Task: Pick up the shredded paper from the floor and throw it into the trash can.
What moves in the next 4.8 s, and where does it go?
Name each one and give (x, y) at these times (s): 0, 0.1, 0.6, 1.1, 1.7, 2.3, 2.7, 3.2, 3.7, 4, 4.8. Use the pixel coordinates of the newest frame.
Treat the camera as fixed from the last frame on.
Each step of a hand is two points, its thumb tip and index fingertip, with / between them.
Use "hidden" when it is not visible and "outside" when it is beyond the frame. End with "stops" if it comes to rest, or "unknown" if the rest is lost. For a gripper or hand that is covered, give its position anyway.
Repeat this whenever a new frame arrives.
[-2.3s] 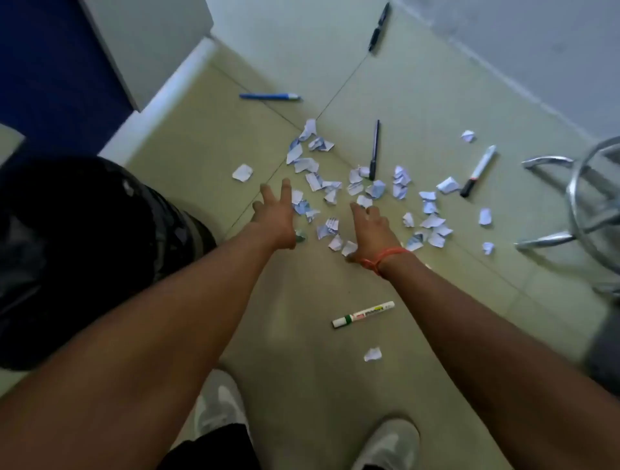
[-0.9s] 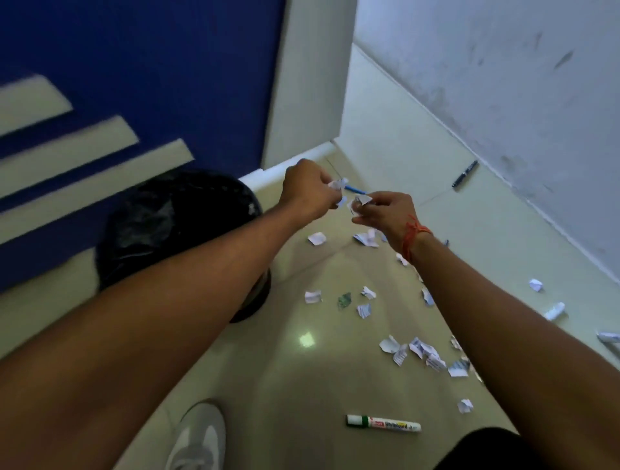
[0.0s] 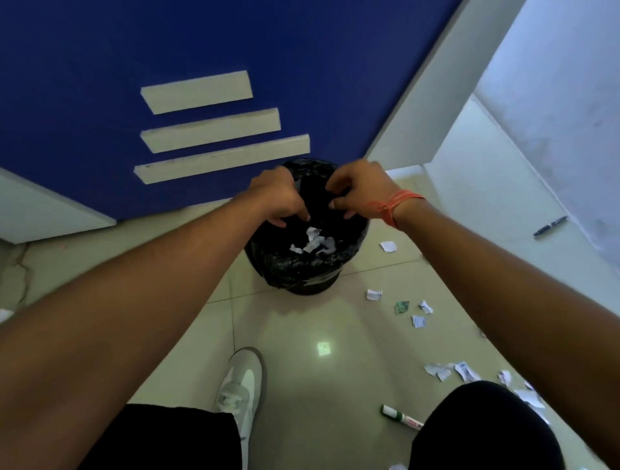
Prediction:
handful of white paper scraps: (443, 259) (443, 259) (443, 259) (412, 279) (409, 309) (418, 308) (425, 249) (315, 199) (320, 228) (324, 245) hidden
large handful of white paper scraps: (465, 372) (465, 372) (465, 372) (465, 372) (465, 372) (465, 372) (465, 372) (465, 372) (465, 372) (465, 372) (482, 372)
left hand: (313, 222)/(298, 205) (322, 210)/(306, 193) (423, 242)/(420, 228) (392, 281)/(395, 275) (405, 329)/(405, 295) (409, 311)/(403, 319) (415, 252)/(405, 267) (307, 200)/(302, 211) (377, 165)/(372, 156) (469, 315)/(462, 289) (443, 327)/(452, 311)
right hand: (335, 206)/(330, 191) (363, 189)/(361, 178) (456, 258)/(464, 250) (420, 279)/(415, 272) (414, 325)/(416, 299) (423, 314)/(421, 311) (438, 256)/(439, 252) (327, 204)/(323, 202) (408, 193)/(412, 189) (495, 329)/(507, 320) (541, 401)/(548, 385)

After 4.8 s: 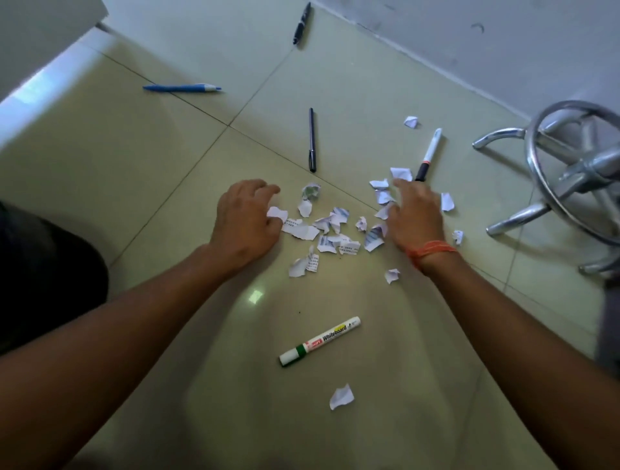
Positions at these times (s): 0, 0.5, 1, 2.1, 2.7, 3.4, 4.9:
large handful of white paper scraps: (336, 230) (340, 244) (333, 239) outside outside hidden hidden
handful of white paper scraps: hidden (392, 182) (392, 182) (392, 182) (392, 182) (392, 182) (356, 231)
left hand: (274, 216)/(272, 190) (308, 291)/(311, 193) (325, 256)/(319, 234) outside outside (345, 294)/(339, 211) (342, 273)/(345, 223)
right hand: (396, 207)/(393, 187) (350, 263)/(368, 199) (338, 242)/(333, 224) outside outside (410, 270)/(431, 251) (371, 214)/(360, 216)

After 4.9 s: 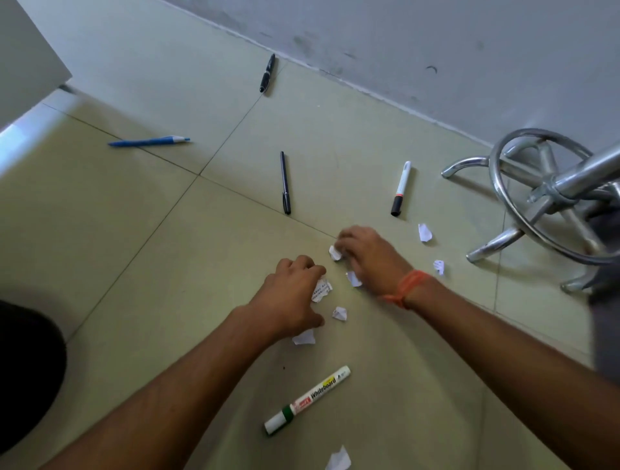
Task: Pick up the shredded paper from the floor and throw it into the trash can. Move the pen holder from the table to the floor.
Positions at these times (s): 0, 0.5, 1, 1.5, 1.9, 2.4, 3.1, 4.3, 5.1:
handful of white paper scraps: (335, 276) (352, 313) (352, 313) (345, 321) (339, 334) (291, 332) (296, 346) hidden hidden
left hand: (326, 320)/(324, 265) (318, 346)/(323, 281) (300, 352)/(323, 287) (316, 330)/(335, 287) (322, 316)/(328, 317) (298, 311)/(296, 321) (301, 317)/(299, 330) outside unknown
right hand: (350, 253)/(340, 256) (427, 246)/(415, 240) (418, 291)/(433, 269) (349, 333)/(351, 280) (344, 316)/(338, 313) (350, 400)/(351, 399) outside outside unknown

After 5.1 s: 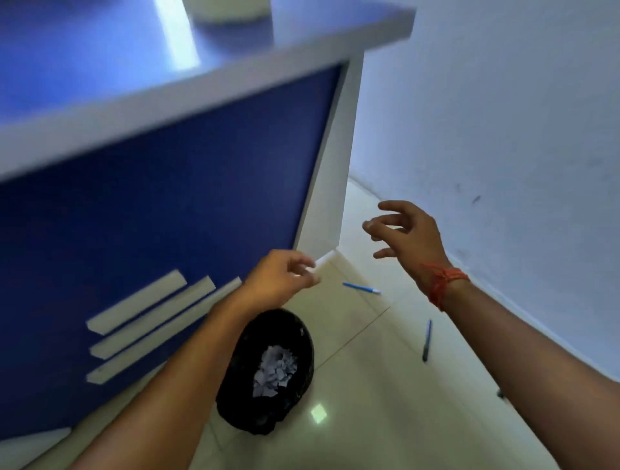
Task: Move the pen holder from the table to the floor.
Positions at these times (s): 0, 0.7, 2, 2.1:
cream faceted pen holder: (228, 10) (228, 10) outside outside

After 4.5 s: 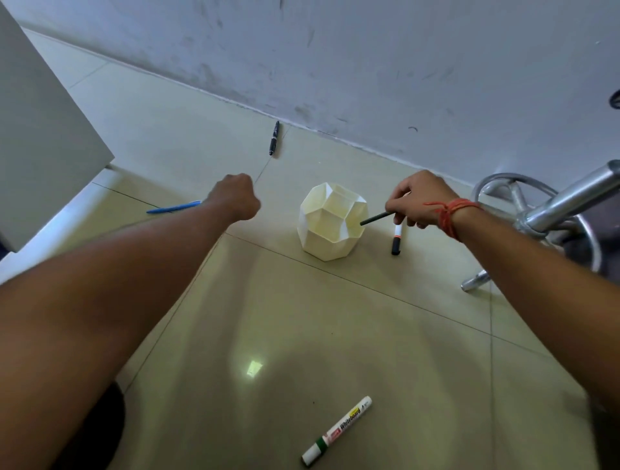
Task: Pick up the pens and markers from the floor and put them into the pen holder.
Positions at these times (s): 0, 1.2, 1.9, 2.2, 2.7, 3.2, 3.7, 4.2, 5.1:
slim black pen: (383, 215) (362, 218) stops
blue and white pen: (179, 206) (279, 164) (308, 193) (319, 193) stops
white marker with black cap: (397, 235) (398, 229) (389, 179) (348, 215) (337, 224) stops
green and white whiteboard marker: (336, 431) (336, 431) (336, 431) (336, 431) (336, 431) (313, 405) (384, 144) (351, 179) (337, 180)
thick black pen with silver trim: (274, 138) (274, 138) (274, 138) (274, 138) (274, 138) (274, 138) (274, 138) (274, 138) (264, 131)
left hand: (251, 200)/(246, 197) (274, 148)/(269, 141) (310, 180)/(307, 175) (300, 195)/(300, 187) (295, 199)/(300, 196) (293, 194)/(296, 192) (280, 191)/(281, 184) (287, 207)/(278, 186) (282, 223)/(271, 190)
right hand: (392, 207)/(389, 213) (396, 244)/(406, 243) (410, 178)/(406, 186) (356, 215)/(356, 214) (331, 276)/(331, 268) (336, 402)/(332, 390) (363, 165)/(369, 159) (342, 190)/(346, 185) (272, 150)/(274, 149)

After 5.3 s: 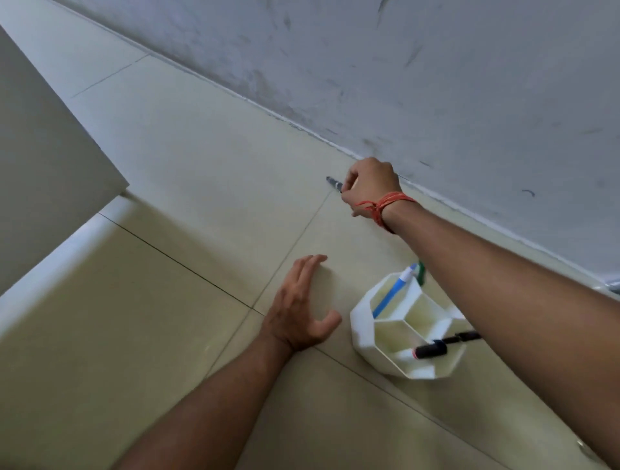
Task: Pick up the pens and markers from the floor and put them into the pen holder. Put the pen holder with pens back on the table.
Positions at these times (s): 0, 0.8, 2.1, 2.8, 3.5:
cream faceted pen holder: (407, 328) (407, 328) (427, 297) hidden hidden
thick black pen with silver trim: (340, 186) (476, 328) (485, 291) stops
left hand: (334, 310)/(323, 258) (365, 315)/(352, 244) (368, 275)/(344, 199) unknown
right hand: (348, 188)/(345, 191) (499, 310)/(488, 312) (435, 358)/(464, 375) unknown

